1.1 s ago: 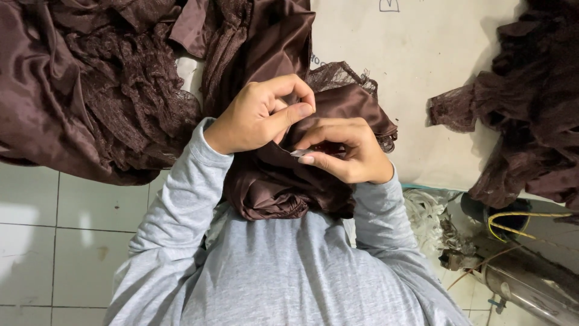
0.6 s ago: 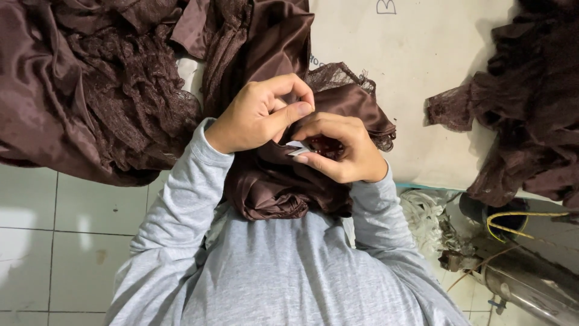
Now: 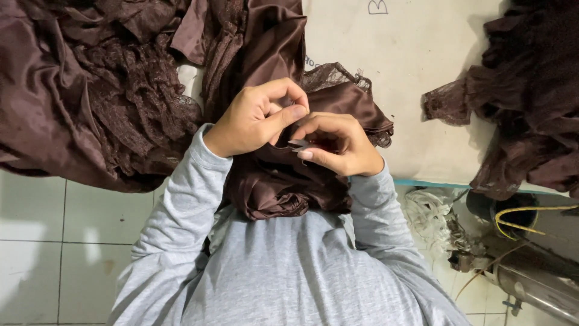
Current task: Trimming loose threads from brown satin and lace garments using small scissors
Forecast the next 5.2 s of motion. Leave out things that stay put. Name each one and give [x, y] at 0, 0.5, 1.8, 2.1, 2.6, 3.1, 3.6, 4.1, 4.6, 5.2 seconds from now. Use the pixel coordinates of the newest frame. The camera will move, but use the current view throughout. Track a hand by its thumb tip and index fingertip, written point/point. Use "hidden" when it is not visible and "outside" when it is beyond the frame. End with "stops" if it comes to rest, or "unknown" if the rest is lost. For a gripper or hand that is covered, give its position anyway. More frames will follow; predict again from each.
brown satin and lace garment: [285, 127] [285, 128] [293, 106] [297, 111] [301, 113] [301, 104] [307, 98] [307, 87] [310, 71] [308, 50]
small thread scissors: [310, 145] [316, 139] [319, 143] [322, 146] [324, 143] [344, 112] outside outside outside outside
left hand: [305, 107]/[309, 109] [250, 61]/[251, 63] [287, 120]/[287, 127] [296, 124]/[292, 131] [300, 130]/[297, 133] [311, 120]/[295, 118] outside outside outside outside
right hand: [296, 153]/[293, 139] [290, 141]/[295, 140] [307, 146]/[320, 128] [307, 141]/[321, 128] [309, 137]/[320, 127] [336, 106]/[341, 93] outside outside outside outside

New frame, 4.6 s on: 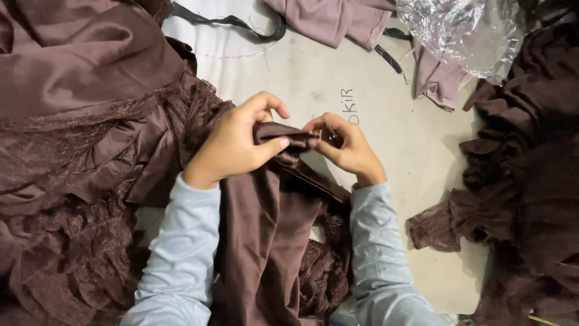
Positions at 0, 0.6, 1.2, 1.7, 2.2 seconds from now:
brown satin and lace garment: [276, 231] [267, 231] [247, 233] [270, 215] [285, 209]
small thread scissors: [332, 138] [322, 140] [380, 129] [350, 136] [390, 133]
left hand: [281, 147]/[286, 117] [234, 141]/[213, 121] [162, 159]/[127, 136] [252, 113]/[227, 83] [284, 123]/[299, 116]
right hand: [308, 142]/[305, 133] [314, 144]/[296, 136] [368, 102]/[375, 88] [325, 134]/[334, 126] [369, 118]/[374, 105]

